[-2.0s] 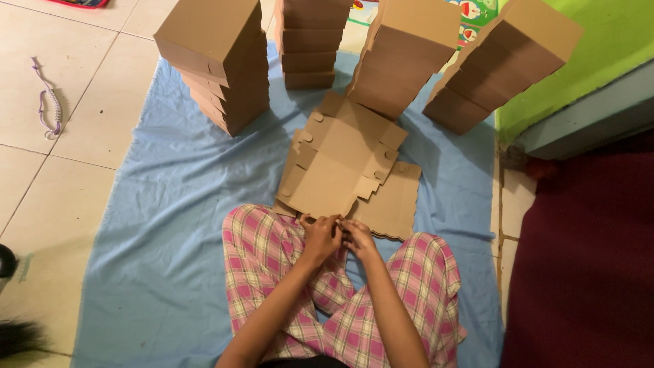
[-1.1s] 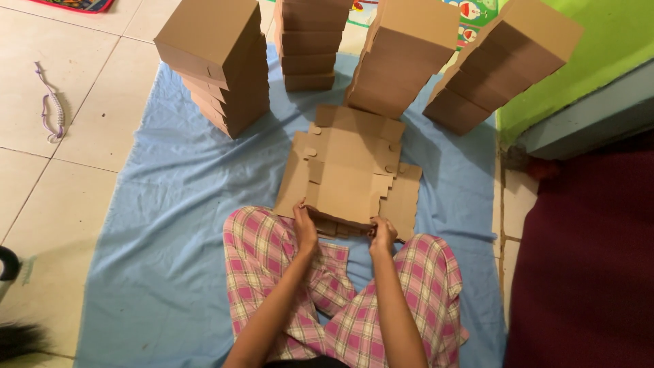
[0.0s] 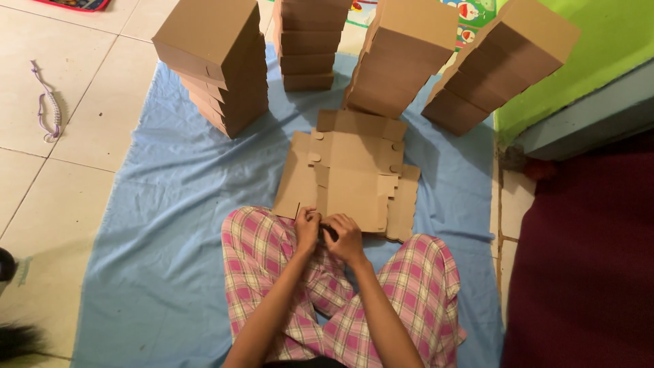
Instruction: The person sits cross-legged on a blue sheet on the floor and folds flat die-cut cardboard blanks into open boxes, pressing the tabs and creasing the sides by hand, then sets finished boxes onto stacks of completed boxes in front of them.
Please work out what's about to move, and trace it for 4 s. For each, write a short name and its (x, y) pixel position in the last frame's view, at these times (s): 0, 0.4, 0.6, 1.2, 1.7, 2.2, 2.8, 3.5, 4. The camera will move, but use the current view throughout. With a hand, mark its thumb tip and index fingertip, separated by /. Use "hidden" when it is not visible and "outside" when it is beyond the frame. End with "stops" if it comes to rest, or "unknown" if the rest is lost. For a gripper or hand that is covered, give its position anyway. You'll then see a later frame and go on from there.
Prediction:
left hand: (319, 214)/(316, 206) (319, 213)/(317, 210) (322, 217)/(318, 212) (330, 225)/(328, 211) (328, 226)/(326, 211) (327, 226)/(322, 209) (329, 228)/(322, 209) (326, 219)/(327, 216) (326, 222)/(330, 218)
right hand: (322, 228)/(321, 223) (330, 223)/(328, 223) (337, 217)/(336, 217) (344, 220)/(343, 220) (344, 221)/(342, 219) (344, 222)/(341, 219) (342, 223)/(340, 221) stops

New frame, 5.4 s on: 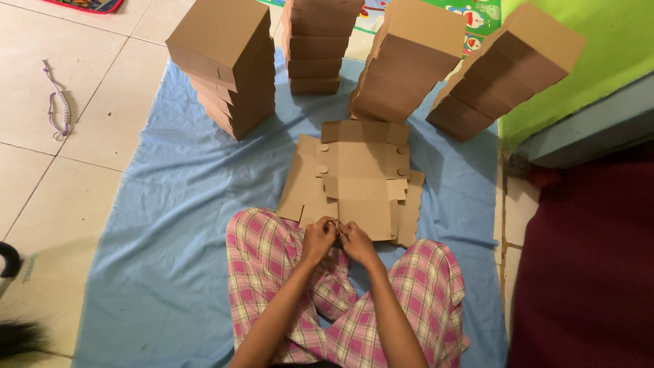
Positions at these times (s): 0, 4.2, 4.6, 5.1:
left hand: (331, 226)/(337, 224) (325, 219)/(325, 209) (321, 216)/(321, 206) (325, 219)/(327, 205)
right hand: (339, 235)/(339, 229) (454, 332)/(456, 336) (401, 219)/(402, 212) (380, 223)/(390, 214)

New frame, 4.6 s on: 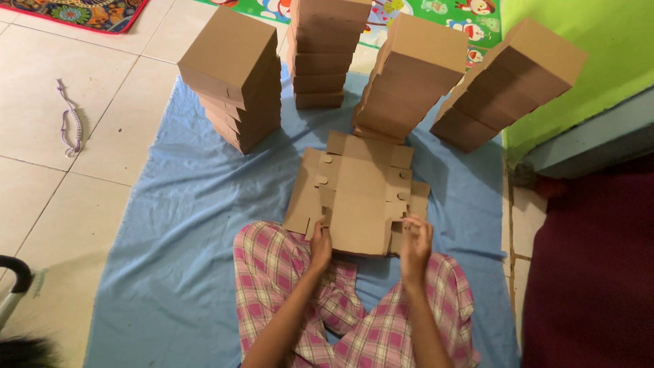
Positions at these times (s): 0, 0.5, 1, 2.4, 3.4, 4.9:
brown die-cut cardboard box blank: (363, 195) (366, 202) (369, 197) (366, 198) (354, 170) (384, 240)
left hand: (326, 227)/(326, 218) (330, 231)/(332, 217) (388, 216)/(378, 201) (376, 242)/(380, 233) (364, 207)/(368, 196) (316, 239)/(318, 242)
right hand: (405, 229)/(406, 222) (385, 233)/(395, 224) (384, 232)/(395, 220) (384, 234)/(385, 234) (379, 217)/(384, 203) (459, 254)/(445, 244)

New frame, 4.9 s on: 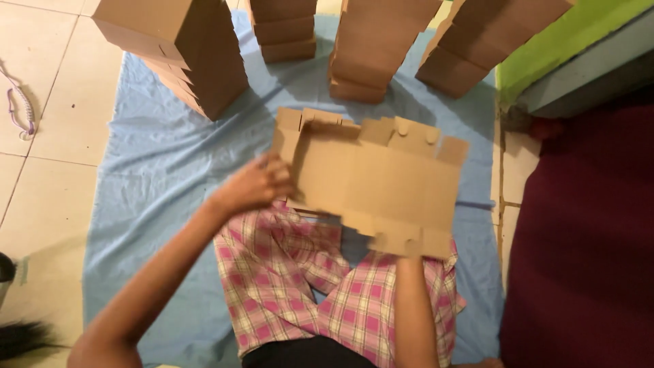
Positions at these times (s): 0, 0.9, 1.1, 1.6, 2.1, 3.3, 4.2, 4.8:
brown die-cut cardboard box blank: (363, 182) (325, 155) (333, 152) (344, 149) (346, 149) stops
left hand: (289, 186)/(292, 189) (305, 189)/(276, 171) (300, 187)/(267, 168) (301, 179)/(292, 171) (301, 177)/(301, 174) (306, 180)/(305, 178) (312, 190)/(311, 186) (316, 191)/(314, 186)
right hand: (441, 190)/(427, 181) (362, 196)/(360, 194) (369, 194)/(369, 191) (335, 200)/(350, 185) (309, 205)/(307, 200) (322, 180)/(322, 180) (327, 181)/(324, 178) (327, 186)/(320, 176)

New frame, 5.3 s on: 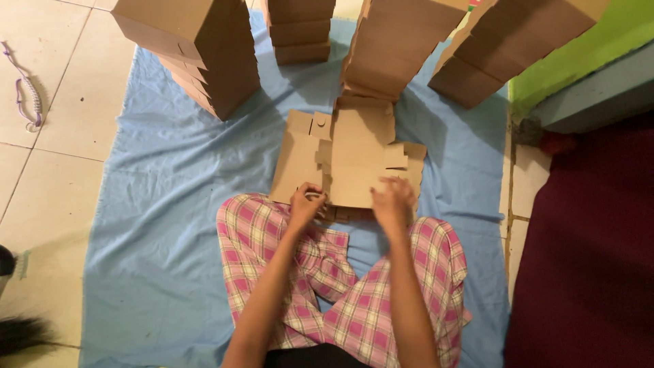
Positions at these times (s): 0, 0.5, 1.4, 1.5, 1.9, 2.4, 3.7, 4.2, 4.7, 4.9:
brown die-cut cardboard box blank: (360, 155) (346, 153) stops
left hand: (326, 198)/(320, 192) (336, 196)/(330, 179) (355, 210)/(355, 211) (355, 210)/(354, 211) (353, 208)/(350, 210) (353, 208)/(347, 209) (353, 207)/(354, 203) stops
right hand: (370, 190)/(379, 181) (388, 210)/(387, 198) (377, 211)/(376, 216) (372, 211)/(373, 216) (368, 209)/(370, 206) (363, 211)/(362, 208) (369, 208)/(367, 208) (365, 211)/(364, 211) stops

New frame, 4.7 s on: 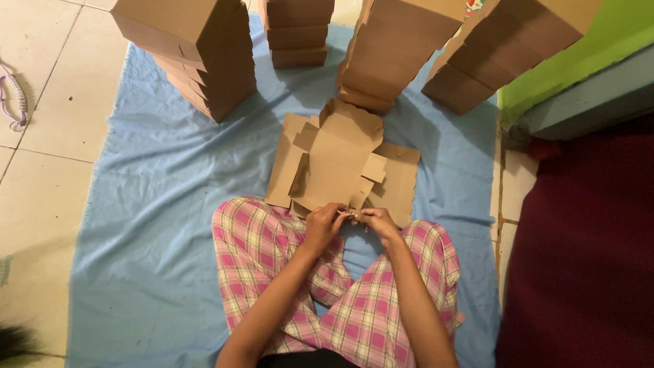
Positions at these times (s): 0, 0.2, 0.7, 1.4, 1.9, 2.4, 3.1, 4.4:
left hand: (348, 213)/(344, 208) (347, 213)/(343, 208) (349, 213)/(346, 209) (350, 213)/(346, 208) (349, 212)/(348, 206) (330, 200)/(333, 196) (329, 197)/(342, 194) (372, 177)/(371, 148)
right hand: (356, 216)/(357, 216) (355, 215)/(355, 216) (355, 215)/(356, 215) (356, 214)/(357, 210) (351, 211)/(352, 209) (349, 211)/(352, 210) (365, 215)/(376, 185) (373, 195)/(376, 185)

